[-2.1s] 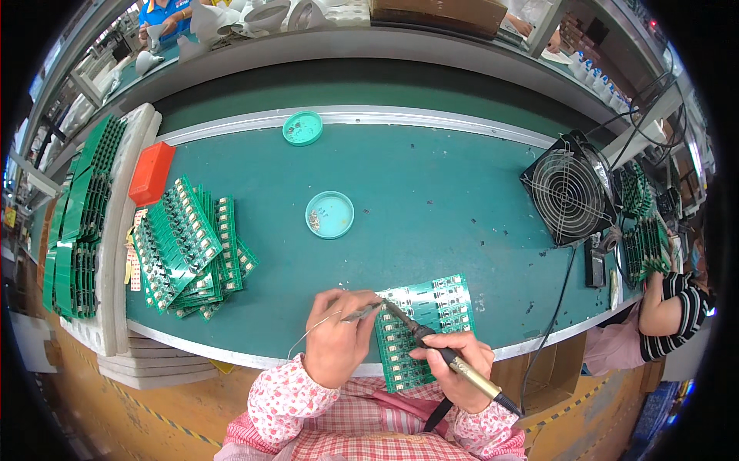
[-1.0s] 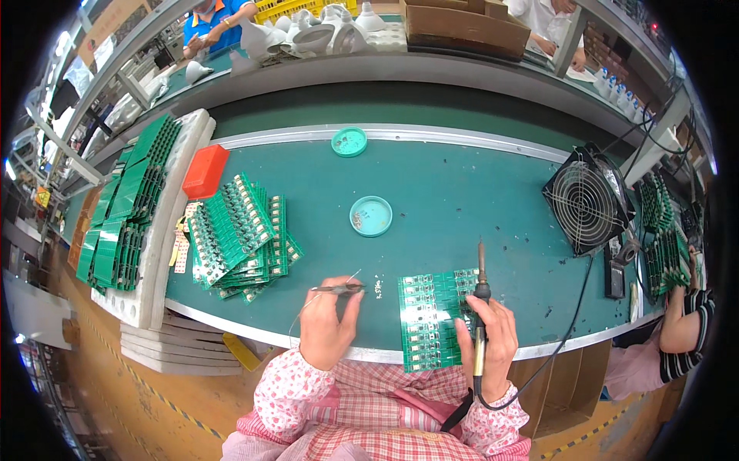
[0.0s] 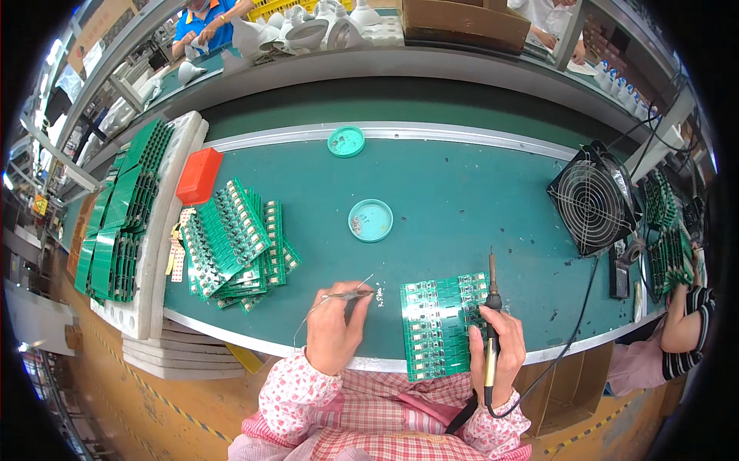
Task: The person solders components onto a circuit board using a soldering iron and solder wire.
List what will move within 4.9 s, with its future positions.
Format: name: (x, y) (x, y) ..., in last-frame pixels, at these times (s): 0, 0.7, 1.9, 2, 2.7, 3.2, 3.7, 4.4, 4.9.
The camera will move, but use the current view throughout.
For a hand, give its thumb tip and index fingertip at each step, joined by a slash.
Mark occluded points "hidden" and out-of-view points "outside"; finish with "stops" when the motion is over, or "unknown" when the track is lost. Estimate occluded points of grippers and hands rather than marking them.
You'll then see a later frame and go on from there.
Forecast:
soldering iron: (493, 326) (491, 327) (477, 353) (477, 352) (473, 350) (468, 351) (459, 354) (480, 340) (493, 327)
metal tweezers: (349, 295) (379, 304) (385, 309) (385, 309) (387, 309) (389, 310) (390, 311) (370, 301) (347, 285)
thin solder wire: (322, 301) (347, 312) (352, 316) (352, 316) (352, 317) (353, 317) (354, 318) (342, 307) (323, 292)
left hand: (365, 299)/(364, 291) (395, 308)/(395, 302) (399, 310)/(401, 301) (399, 310)/(402, 300) (400, 311)/(402, 301) (401, 312)/(404, 302) (402, 312)/(405, 302) (389, 308)/(390, 298) (363, 292)/(361, 284)
right hand: (474, 330)/(485, 310) (474, 329)/(486, 311) (464, 352)/(466, 343) (463, 351)/(466, 342) (461, 343)/(461, 340) (450, 346)/(454, 339) (441, 349)/(449, 340) (464, 343)/(472, 328) (476, 331)/(485, 315)

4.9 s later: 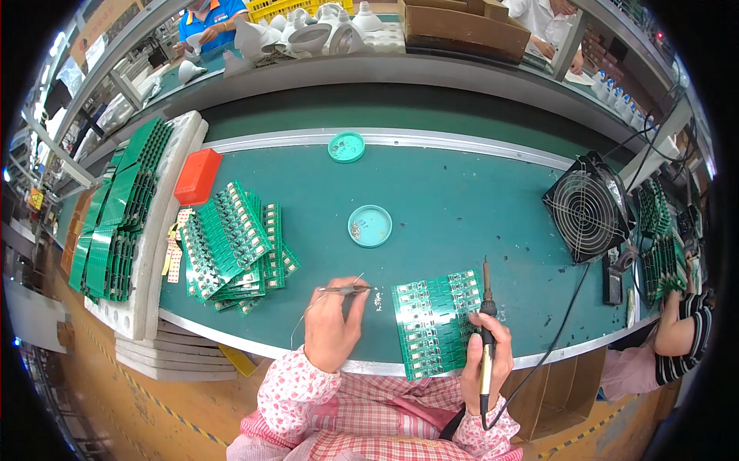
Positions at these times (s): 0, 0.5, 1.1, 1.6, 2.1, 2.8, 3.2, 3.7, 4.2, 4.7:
soldering iron: (488, 332) (489, 334) (488, 335) (487, 335) (485, 337) (483, 356) (470, 361) (468, 364) (467, 356) (462, 358)
metal tweezers: (345, 289) (342, 288) (346, 290) (360, 305) (377, 315) (381, 319) stops
thin solder wire: (321, 296) (318, 295) (321, 296) (332, 310) (346, 322) (348, 325) stops
left hand: (361, 296)/(359, 288) (357, 292)/(356, 285) (360, 294)/(359, 287) (375, 308)/(375, 301) (392, 318)/(392, 313) stops

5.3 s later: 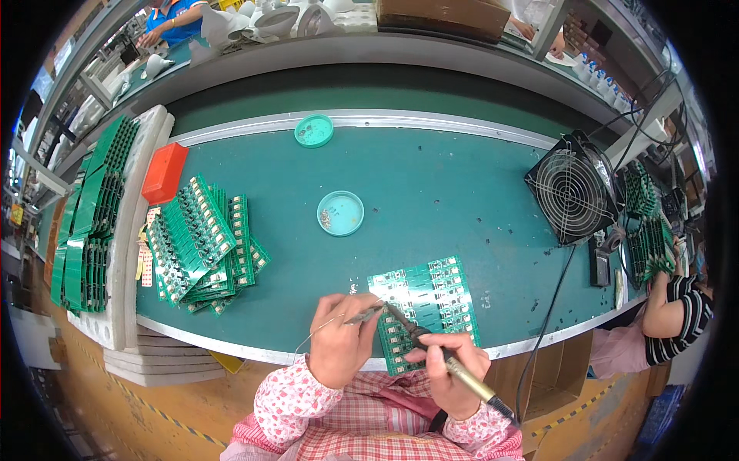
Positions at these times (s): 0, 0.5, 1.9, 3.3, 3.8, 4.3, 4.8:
soldering iron: (441, 353) (460, 350) (459, 344) (492, 322) stops
metal tweezers: (363, 315) (362, 314) (346, 320) (319, 256) stops
thin solder wire: (324, 324) (323, 324) (313, 327) (305, 257) stops
left hand: (375, 314)/(377, 304) (375, 313)/(377, 303) (366, 317)/(369, 305) (337, 265)/(337, 255) stops
right hand: (428, 344)/(428, 338) (446, 346)/(444, 340) (437, 345)/(438, 330) (473, 325)/(476, 319) stops

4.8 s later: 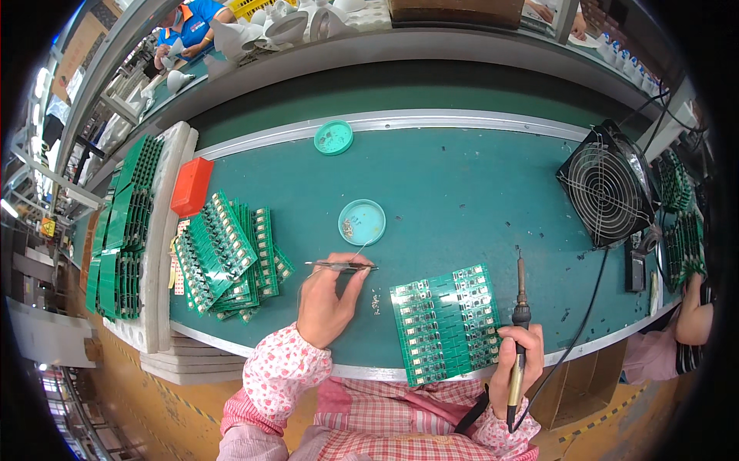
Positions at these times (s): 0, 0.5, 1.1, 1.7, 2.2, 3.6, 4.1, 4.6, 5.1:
soldering iron: (521, 335) (511, 341) (480, 321) (493, 331) (492, 349) (490, 358) (480, 352) (467, 356) (490, 355)
metal tweezers: (342, 265) (346, 269) (364, 305) (378, 317) (381, 311) (387, 312) stops
thin solder wire: (328, 266) (333, 270) (344, 312) (350, 322) stops
green circuit board panel: (445, 325) (446, 328) (444, 308) stops
left hand: (360, 273)/(360, 263) (363, 274)/(364, 269) (383, 311)/(384, 303) (393, 319)/(394, 310) (394, 311)/(397, 302) (398, 312)/(400, 301) stops
right hand: (502, 339)/(505, 332) (487, 347)/(498, 335) (448, 337)/(467, 305) (461, 338)/(480, 313) (471, 347)/(480, 332) (470, 366)/(481, 347) (464, 349)/(469, 341) (449, 350)/(456, 342) (472, 350)/(476, 343)

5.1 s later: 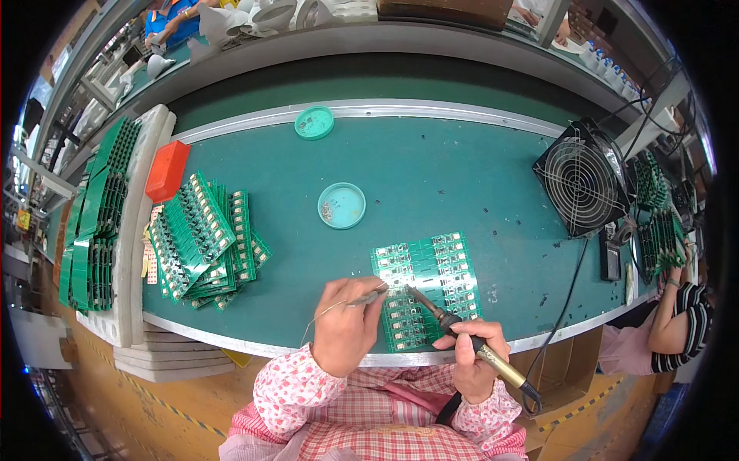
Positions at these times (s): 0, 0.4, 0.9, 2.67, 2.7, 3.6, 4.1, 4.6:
metal tweezers: (367, 297) (332, 294) (317, 283) (320, 275) (322, 275) (364, 304) (366, 304) hidden
thin solder wire: (330, 307) (309, 301) (299, 292) (302, 284) (303, 284) (326, 313) (328, 313) hidden
left hand: (378, 298)/(381, 286) (353, 293)/(353, 281) (336, 286)/(333, 277) (338, 279)/(335, 271) (339, 280)/(337, 272) (377, 306)/(379, 297) (378, 306)/(380, 295) unknown
right hand: (452, 334)/(456, 327) (464, 334)/(464, 326) (469, 334)/(469, 326) (470, 338)/(471, 328) (470, 339)/(471, 329) (468, 338)/(466, 330) (458, 356)/(461, 342) (452, 357)/(457, 343)

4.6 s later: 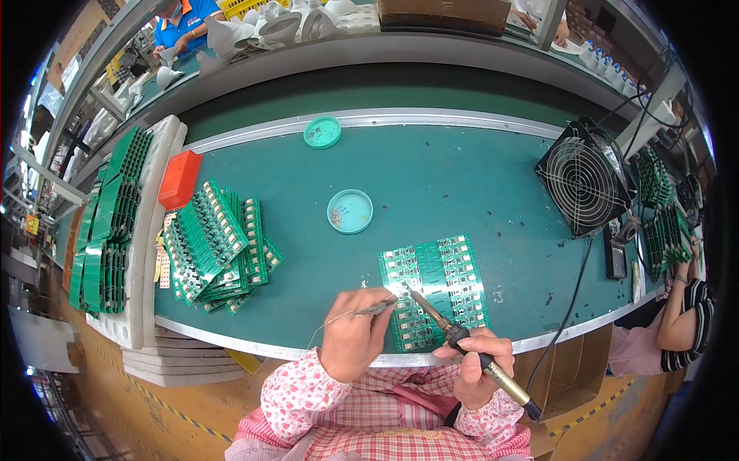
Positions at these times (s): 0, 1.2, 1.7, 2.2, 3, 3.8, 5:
soldering iron: (476, 352) (457, 348) (477, 343) (463, 341) (457, 345) (484, 337) (484, 325)
right hand: (458, 355)/(463, 342) (438, 343)/(445, 335) (464, 341)/(467, 334) (449, 339)/(447, 333) (441, 348)/(438, 341) (467, 336)/(466, 327) (473, 322)/(464, 321)

